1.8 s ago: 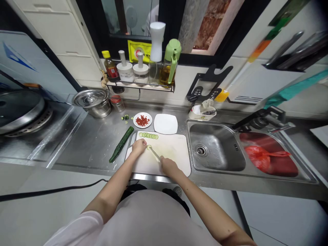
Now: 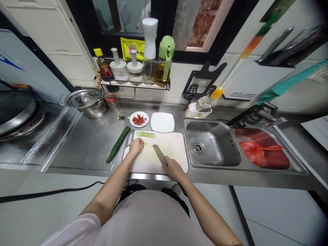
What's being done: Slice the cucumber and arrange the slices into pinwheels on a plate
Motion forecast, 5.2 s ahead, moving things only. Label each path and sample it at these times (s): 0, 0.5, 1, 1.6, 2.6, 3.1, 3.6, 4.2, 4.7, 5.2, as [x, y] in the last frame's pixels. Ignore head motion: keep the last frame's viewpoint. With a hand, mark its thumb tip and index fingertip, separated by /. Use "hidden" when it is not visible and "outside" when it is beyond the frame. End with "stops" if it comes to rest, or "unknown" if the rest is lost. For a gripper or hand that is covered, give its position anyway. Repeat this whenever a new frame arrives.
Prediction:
kitchen knife: [160, 156] [160, 155] [161, 154] [165, 155] [159, 153] [155, 153] [154, 153] [155, 152] [157, 155] [155, 153]
round cucumber slice: [146, 144] [138, 139] [138, 139] [137, 139] [137, 139] hidden hidden hidden hidden hidden
round cucumber slice: [154, 136] [154, 136] [154, 136] [154, 136] [149, 145] stops
left hand: [142, 145]/[143, 144] [135, 140]/[136, 137] [134, 140]/[135, 138] [151, 135]/[152, 132] [146, 146]/[146, 145] [144, 145]/[144, 144] [145, 144]/[144, 144] [145, 145]/[144, 144] [144, 145]/[145, 144] [145, 146]/[146, 145]
right hand: [167, 164]/[165, 162] [166, 163]/[164, 162] [167, 163]/[165, 161] [171, 163]/[169, 161] [167, 163]/[165, 160] [163, 162]/[160, 159] [162, 162]/[158, 159] [164, 161]/[160, 157] [166, 164]/[162, 161] [162, 161]/[159, 158]

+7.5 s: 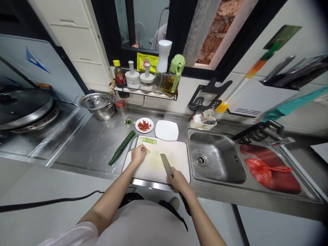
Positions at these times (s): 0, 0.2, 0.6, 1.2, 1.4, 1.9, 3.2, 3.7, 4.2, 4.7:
kitchen knife: [167, 165] [167, 165] [167, 164] [166, 164] [167, 164] [167, 165] [159, 162] stops
round cucumber slice: [148, 152] [143, 148] [140, 145] [141, 145] hidden hidden hidden hidden hidden hidden
round cucumber slice: [155, 142] [155, 142] [155, 142] [155, 142] [155, 142] [155, 141] [152, 154] stops
left hand: [145, 151]/[146, 150] [140, 148]/[141, 147] [137, 146]/[138, 145] [138, 145]/[139, 144] [146, 143]/[146, 141] [154, 142]/[154, 140] [149, 150]/[150, 150] stops

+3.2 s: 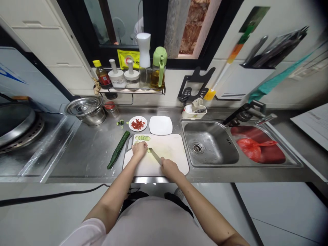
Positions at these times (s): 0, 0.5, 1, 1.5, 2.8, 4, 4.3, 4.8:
kitchen knife: [157, 157] [156, 157] [155, 154] [156, 155] [156, 156] [159, 159] [165, 161] [165, 158]
round cucumber slice: [149, 150] [149, 150] [149, 150] [150, 150] [150, 150] [151, 150] [151, 150] [142, 152]
left hand: [146, 148]/[147, 147] [147, 147]/[146, 147] [147, 147]/[146, 147] [147, 147]/[146, 147] [147, 148]/[146, 147] [148, 150]/[148, 148] [147, 150]/[149, 149] [140, 151]/[139, 152]
right hand: [165, 165]/[162, 163] [164, 164]/[161, 162] [163, 163]/[159, 160] [165, 165]/[161, 162] [165, 165]/[161, 162] [166, 167]/[164, 165] [170, 169]/[169, 168] [171, 167]/[168, 166]

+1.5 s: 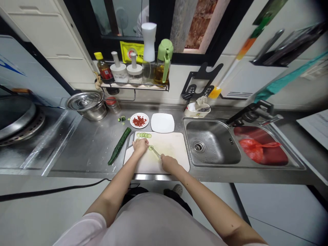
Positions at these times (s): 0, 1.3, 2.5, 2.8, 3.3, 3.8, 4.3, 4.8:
kitchen knife: [157, 153] [158, 154] [160, 157] [166, 159] [166, 157] stops
round cucumber slice: [151, 148] [151, 148] [152, 148] [152, 148] [143, 149] [138, 144] stops
left hand: [148, 145]/[148, 144] [148, 145]/[148, 144] [149, 148]/[149, 146] [149, 148]/[150, 147] [141, 149]/[140, 149] [135, 145]/[135, 144] stops
right hand: [166, 163]/[162, 160] [166, 163]/[162, 160] [167, 165]/[165, 164] [171, 167]/[169, 167] stops

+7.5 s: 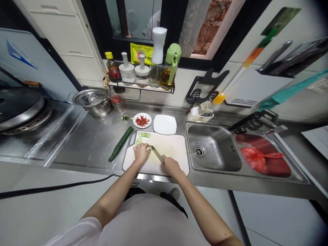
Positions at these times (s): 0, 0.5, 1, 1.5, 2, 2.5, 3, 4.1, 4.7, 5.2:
kitchen knife: [158, 154] [157, 155] [157, 154] [157, 155] [156, 154] [157, 155] [157, 155] [158, 153] [170, 157] [169, 156]
right hand: [166, 163]/[163, 160] [165, 163]/[162, 160] [164, 162]/[161, 159] [165, 164]/[162, 161] [163, 163]/[160, 160] [164, 163]/[161, 160] [165, 163]/[162, 160] [166, 162]/[163, 159] [176, 166]/[173, 164] unknown

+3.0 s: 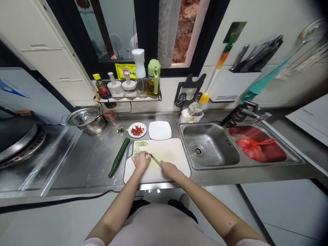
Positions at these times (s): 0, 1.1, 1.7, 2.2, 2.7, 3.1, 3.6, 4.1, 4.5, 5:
kitchen knife: [156, 161] [156, 160] [169, 161] stops
round cucumber slice: [149, 156] [148, 155] [151, 156] [150, 158] [138, 155] [137, 156] [137, 155] hidden hidden hidden
round cucumber slice: [146, 143] [146, 143] [146, 143] [146, 143] [146, 143] [146, 143] [146, 143] [146, 143] [146, 144] [150, 151]
left hand: [148, 157]/[148, 154] [148, 157]/[148, 154] [148, 156]/[149, 154] [147, 158]/[148, 156] [136, 157]/[135, 156] [134, 158]/[135, 156] [134, 158]/[135, 156] [143, 147]/[143, 143] [144, 145]/[145, 142] [148, 151]/[148, 149]
right hand: [165, 168]/[161, 166] [165, 167]/[162, 165] [176, 169]/[173, 168] unknown

